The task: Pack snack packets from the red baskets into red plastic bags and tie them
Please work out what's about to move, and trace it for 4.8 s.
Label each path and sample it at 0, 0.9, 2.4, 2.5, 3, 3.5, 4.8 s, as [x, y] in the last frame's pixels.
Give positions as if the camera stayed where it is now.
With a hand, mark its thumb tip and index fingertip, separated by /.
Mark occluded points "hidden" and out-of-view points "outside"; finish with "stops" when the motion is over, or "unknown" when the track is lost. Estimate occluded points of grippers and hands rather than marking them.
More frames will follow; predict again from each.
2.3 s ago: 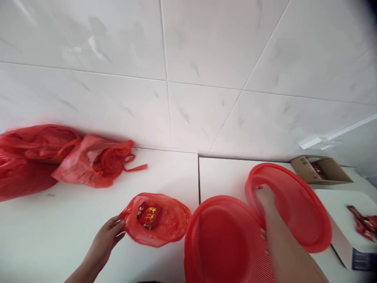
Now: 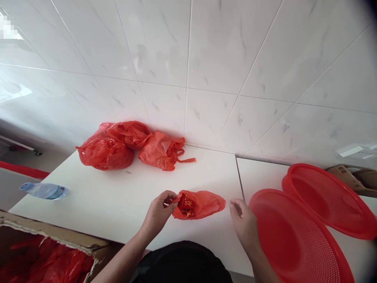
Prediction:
handful of red snack packets: [187, 205] [189, 200] [196, 206] [198, 202] [195, 194] hidden hidden
left hand: [177, 203]/[177, 200] [172, 186]/[170, 181] [189, 188]/[187, 185] [184, 184]/[181, 179] [172, 187]/[169, 192] [194, 197]/[194, 200] [191, 195]/[192, 187]
right hand: [230, 205]/[228, 204] [227, 201]/[223, 199] [226, 190]/[218, 190] [232, 188]/[225, 188] [237, 182]/[225, 185] [195, 204]/[192, 190] [201, 196]/[186, 201]

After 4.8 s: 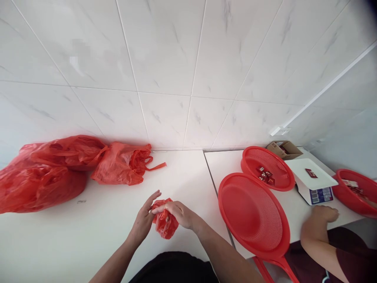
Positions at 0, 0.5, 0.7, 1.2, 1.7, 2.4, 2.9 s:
small red plastic bag: [166, 220] [168, 220] [167, 217] [168, 211] [167, 208] [166, 200] [162, 197]
left hand: [159, 206]/[161, 196] [157, 211]/[159, 208] [153, 211]/[156, 209] [134, 216]/[135, 217] [159, 225]/[157, 200] [162, 196]/[164, 197] [162, 205]/[150, 189]
right hand: [167, 205]/[152, 214] [173, 207]/[166, 207] [170, 204]/[165, 200] [188, 199]/[190, 195] [171, 216]/[176, 196] [170, 206]/[170, 192] [189, 224]/[186, 217]

